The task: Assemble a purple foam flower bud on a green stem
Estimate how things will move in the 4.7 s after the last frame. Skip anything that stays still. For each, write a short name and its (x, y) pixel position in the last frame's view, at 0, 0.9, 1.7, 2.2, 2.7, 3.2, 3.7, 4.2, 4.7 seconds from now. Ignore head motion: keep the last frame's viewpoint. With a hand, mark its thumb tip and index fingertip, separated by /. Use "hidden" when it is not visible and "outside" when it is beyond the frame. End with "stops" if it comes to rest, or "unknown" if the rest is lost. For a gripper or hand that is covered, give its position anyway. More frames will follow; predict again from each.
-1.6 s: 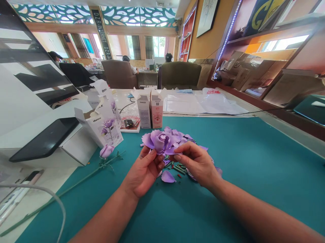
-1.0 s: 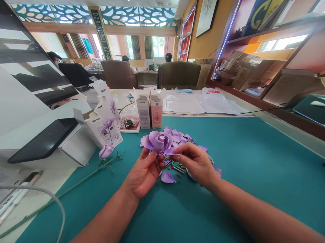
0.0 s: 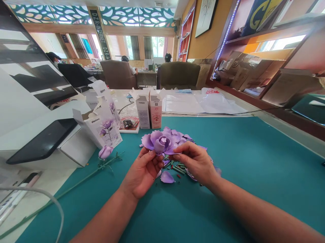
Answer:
left hand: (156, 151)/(153, 148) (156, 151)/(151, 146) (158, 150)/(152, 146) (157, 150)/(153, 145) (156, 150)/(153, 146) (157, 150)/(154, 146) (158, 149)/(157, 145) (160, 150)/(157, 148) (166, 152)/(163, 151)

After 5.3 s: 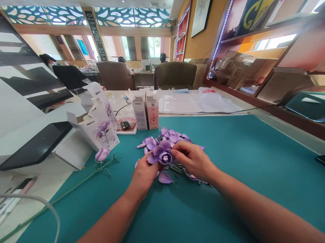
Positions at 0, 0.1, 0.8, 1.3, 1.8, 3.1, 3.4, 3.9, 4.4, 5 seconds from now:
purple flower head: (163, 155) (163, 155) (165, 155) (165, 157) (154, 148) (151, 150) (151, 151) (153, 151) (155, 151) (158, 153)
purple petal: (165, 178) (165, 178) (165, 178) (165, 178) (162, 177) (170, 163) (169, 159) (168, 162) (167, 161) (166, 160)
left hand: (171, 159)/(165, 152) (171, 160)/(166, 153) (167, 159)/(170, 155) (161, 154)/(168, 153) (149, 148)/(159, 148) (149, 147)/(156, 148) (150, 147)/(155, 150) (152, 149)/(156, 149) (158, 151)/(157, 148) (163, 154)/(159, 145)
right hand: (172, 151)/(174, 158) (173, 151)/(175, 158) (173, 153)/(171, 155) (174, 150)/(171, 151) (166, 179)/(166, 176) (176, 161)/(170, 165) (171, 165)/(171, 162) (171, 161)/(170, 154) (167, 162)/(175, 157) (168, 164)/(175, 159)

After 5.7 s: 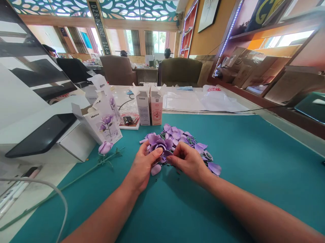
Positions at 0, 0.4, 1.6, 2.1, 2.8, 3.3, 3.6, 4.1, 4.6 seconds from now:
left hand: (164, 147)/(159, 139) (165, 148)/(159, 140) (167, 149)/(159, 141) (168, 151)/(160, 140) (162, 147)/(152, 137) (163, 147)/(156, 139) (166, 149)/(157, 138) (164, 146)/(157, 139) (166, 149)/(161, 139)
right hand: (167, 158)/(176, 159) (169, 156)/(178, 158) (170, 156)/(177, 156) (169, 155)/(177, 156) (170, 154)/(175, 155) (170, 154)/(176, 157) (171, 154)/(178, 158) (167, 153)/(173, 158) (172, 150)/(175, 156)

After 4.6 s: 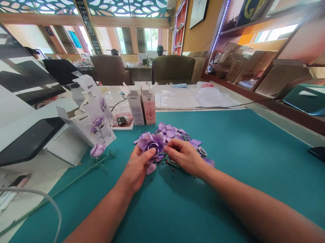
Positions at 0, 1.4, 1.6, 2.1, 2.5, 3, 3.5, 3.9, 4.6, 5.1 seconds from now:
purple petal: (193, 145) (193, 144) (192, 146) (173, 148) (166, 150) (164, 151) (164, 151) (164, 153) (165, 152) hidden
left hand: (158, 148)/(153, 139) (149, 142)/(145, 136) (148, 143)/(146, 136) (149, 144)/(147, 138) (149, 144)/(149, 139) (151, 145)/(150, 139) (152, 147)/(151, 137) (155, 148)/(149, 137) (160, 151)/(149, 137) (154, 146)/(149, 138)
right hand: (164, 149)/(168, 155) (197, 143)/(197, 144) (196, 142)/(196, 144) (177, 143)/(179, 145) (168, 150)/(175, 151) (167, 152)/(174, 152) (167, 152)/(174, 152) (167, 153)/(175, 153) (168, 154)/(174, 154) (162, 149)/(169, 151)

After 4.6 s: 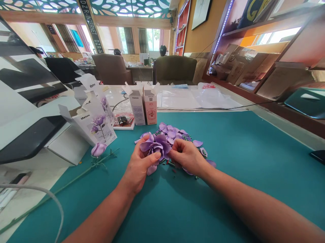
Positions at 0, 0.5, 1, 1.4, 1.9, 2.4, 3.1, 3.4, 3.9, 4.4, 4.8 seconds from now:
purple petal: (198, 143) (198, 143) (198, 143) (198, 142) (198, 142) (192, 137) (181, 138) (178, 139) (172, 148) (166, 152) (167, 152)
left hand: (161, 151)/(150, 137) (156, 146)/(150, 138) (157, 147)/(148, 136) (155, 145)/(152, 140) (151, 144)/(150, 141) (151, 145)/(150, 140) (151, 147)/(151, 144) (154, 148)/(153, 145) (158, 148)/(155, 139) (162, 151)/(158, 144) (162, 153)/(159, 146)
right hand: (170, 155)/(175, 154) (164, 150)/(170, 152) (164, 148)/(171, 149) (175, 135)/(177, 139) (198, 142)/(196, 138) (195, 138)/(194, 139) (179, 139)/(184, 139) (179, 139)/(182, 141) (174, 148)/(181, 153) stops

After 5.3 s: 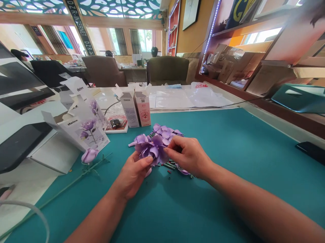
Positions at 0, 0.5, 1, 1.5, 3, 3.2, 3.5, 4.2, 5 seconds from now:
purple flower head: (151, 150) (152, 150) (153, 151) (153, 152) (152, 155) (153, 156) (153, 156) (156, 158) (155, 161)
left hand: (154, 156)/(152, 150) (156, 156)/(153, 150) (159, 157)/(155, 147) (160, 159)/(156, 146) (155, 156)/(155, 153) (156, 157)/(157, 150) (157, 157)/(157, 148) (152, 149)/(160, 150) (149, 149)/(154, 156)
right hand: (167, 150)/(173, 156) (166, 151)/(171, 156) (166, 152)/(172, 157) (167, 152)/(172, 158) (162, 146)/(159, 144) (160, 149)/(157, 144) (158, 153)/(156, 144) (154, 162)/(157, 143) (155, 168)/(156, 143)

